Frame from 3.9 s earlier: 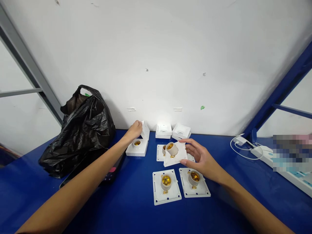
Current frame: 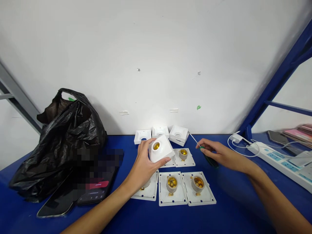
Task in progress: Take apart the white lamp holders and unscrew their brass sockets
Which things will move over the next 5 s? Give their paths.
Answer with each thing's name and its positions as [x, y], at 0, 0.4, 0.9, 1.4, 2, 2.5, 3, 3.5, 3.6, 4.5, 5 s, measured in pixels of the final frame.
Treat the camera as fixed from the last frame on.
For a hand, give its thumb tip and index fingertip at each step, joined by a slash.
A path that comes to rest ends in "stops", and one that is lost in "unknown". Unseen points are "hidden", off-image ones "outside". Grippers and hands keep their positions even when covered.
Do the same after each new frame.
white lamp holder base with brass socket: [158, 149] [164, 153] [174, 156] [167, 155] [158, 154] [162, 159] [162, 156] [160, 156] [161, 156] [168, 161] [168, 160]
white square lamp holder cover: [161, 150] [165, 155] [176, 158] [170, 155] [162, 153] [166, 158] [165, 154] [164, 154] [165, 155] [171, 160] [171, 159]
green-handled screwdriver: [205, 153] [185, 158] [190, 153] [187, 159] [186, 160] [191, 164] [192, 160] [206, 165] [207, 173] stops
left hand: [166, 157]/[157, 141] [170, 161]/[165, 143] [172, 172]/[170, 144] [168, 170]/[163, 139] [162, 163]/[163, 138] [157, 168]/[172, 146] [156, 164]/[167, 142] [159, 164]/[165, 141] [160, 165]/[167, 141] [163, 169]/[173, 146] [163, 166]/[172, 145]
right hand: [199, 150]/[197, 152] [177, 157]/[177, 152] [181, 152]/[177, 144] [177, 158]/[177, 153] [180, 157]/[185, 172] [184, 165]/[193, 177] [186, 159]/[185, 165] [200, 161]/[202, 162] [197, 157]/[199, 158] [179, 173]/[172, 148] [180, 170]/[174, 145]

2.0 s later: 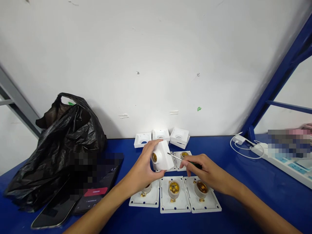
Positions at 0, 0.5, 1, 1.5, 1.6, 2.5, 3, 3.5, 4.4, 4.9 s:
white lamp holder base with brass socket: [159, 157] [163, 162] [163, 160] [161, 160] [162, 160] [169, 165] [169, 164] [182, 142] [181, 142] [179, 144]
white square lamp holder cover: [163, 156] [166, 162] [165, 158] [165, 158] [166, 158] [172, 164] [172, 163] [166, 147] [159, 129] [158, 132]
green-handled screwdriver: [188, 163] [193, 167] [195, 164] [209, 168] [210, 176] stops
left hand: [163, 167]/[164, 141] [158, 173]/[173, 149] [156, 168]/[168, 145] [160, 168]/[165, 144] [161, 169]/[167, 144] [164, 173]/[174, 149] [164, 170]/[173, 148] unknown
right hand: [182, 161]/[187, 176] [186, 169]/[195, 181] [188, 162]/[187, 168] [203, 164]/[204, 165] [199, 160]/[201, 160] [181, 177]/[173, 151] [183, 174]/[175, 148] [188, 158]/[190, 134] [188, 157]/[190, 133] [186, 160]/[187, 133]

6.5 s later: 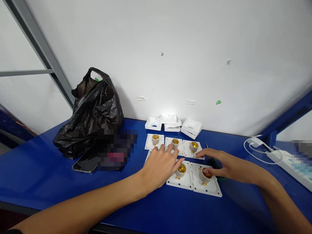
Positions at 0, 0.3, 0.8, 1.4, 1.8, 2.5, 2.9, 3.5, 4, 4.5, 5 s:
white lamp holder base with brass socket: [206, 178] [203, 175] [202, 173] [201, 169] [201, 170] [198, 170] stops
white lamp holder base with brass socket: [180, 174] [180, 174] [180, 174] [178, 170] [178, 171] [174, 164] stops
left hand: [181, 159]/[174, 152] [181, 160]/[173, 153] [179, 160]/[172, 155] [178, 158]/[171, 156] [178, 156]/[172, 156] [193, 176]/[189, 168] [191, 186]/[188, 179] [192, 184]/[185, 180] [187, 181]/[184, 184] stops
right hand: [202, 172]/[194, 159] [200, 169]/[193, 161] [199, 167]/[197, 168] [198, 161]/[197, 166] [197, 162]/[195, 165] [194, 163]/[189, 158] [204, 141]/[201, 140] [197, 144]/[194, 144] stops

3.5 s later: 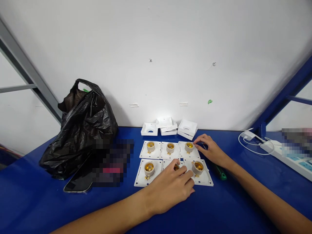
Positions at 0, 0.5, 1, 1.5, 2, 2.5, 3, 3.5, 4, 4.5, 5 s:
white lamp holder base with brass socket: [149, 172] [149, 172] [149, 172] [149, 172] [149, 172] [149, 172] [147, 172] [143, 172] stops
white lamp holder base with brass socket: [175, 169] [175, 169] [175, 169] [175, 169] [175, 169] [175, 169] [174, 170] [167, 169] [166, 168] [166, 168] hidden
left hand: [195, 187]/[187, 183] [190, 184]/[187, 188] [189, 184]/[187, 189] [188, 186]/[187, 189] [189, 185]/[187, 189] [188, 185]/[187, 189] [191, 188]/[187, 189] [194, 191]/[186, 187] [193, 189]/[187, 187] [196, 186]/[187, 182] [191, 179]/[191, 174]

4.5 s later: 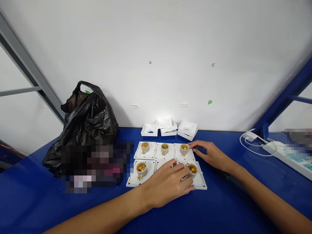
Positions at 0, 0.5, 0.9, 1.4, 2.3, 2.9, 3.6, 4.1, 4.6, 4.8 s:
left hand: [195, 187]/[186, 183] [190, 179]/[190, 175] [195, 188]/[190, 173] [193, 190]/[189, 170] [192, 187]/[189, 169] [191, 185]/[189, 169] [191, 185]/[189, 169] [191, 186]/[190, 170] [190, 184]/[188, 169] [190, 183]/[187, 168]
right hand: [192, 149]/[188, 148] [192, 149]/[188, 149] [192, 149]/[188, 149] [191, 150]/[187, 149] [193, 150]/[189, 149] [194, 150]/[189, 149] [193, 150]/[193, 151] [193, 150]/[194, 152] [192, 148]/[186, 141] [192, 148]/[186, 142]

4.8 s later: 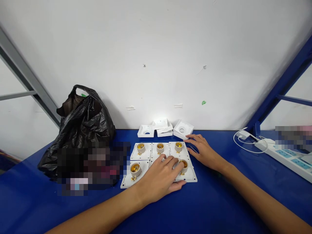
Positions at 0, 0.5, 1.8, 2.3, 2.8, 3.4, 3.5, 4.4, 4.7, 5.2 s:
green-handled screwdriver: hidden hidden [197, 137] [196, 134] [192, 137] [211, 144] [207, 145] [199, 161] [197, 163] [196, 164]
white lamp holder base with brass socket: [184, 169] [184, 169] [184, 169] [184, 169] [184, 169] [185, 174] [184, 174] [189, 184] stops
left hand: [185, 182]/[182, 167] [186, 182]/[183, 168] [186, 181]/[183, 167] [186, 181]/[184, 167] [186, 181]/[183, 168] [187, 181]/[183, 167] [188, 181]/[184, 167] [194, 190]/[184, 177] [196, 193]/[185, 178] [194, 193]/[185, 178]
right hand: [187, 148]/[181, 142] [188, 146]/[182, 140] [195, 139]/[191, 134] [194, 139]/[191, 129] [192, 140]/[191, 133] [215, 126]/[212, 134] [212, 127]/[208, 136] [197, 151]/[200, 157] [192, 154]/[197, 159] [192, 154]/[197, 160]

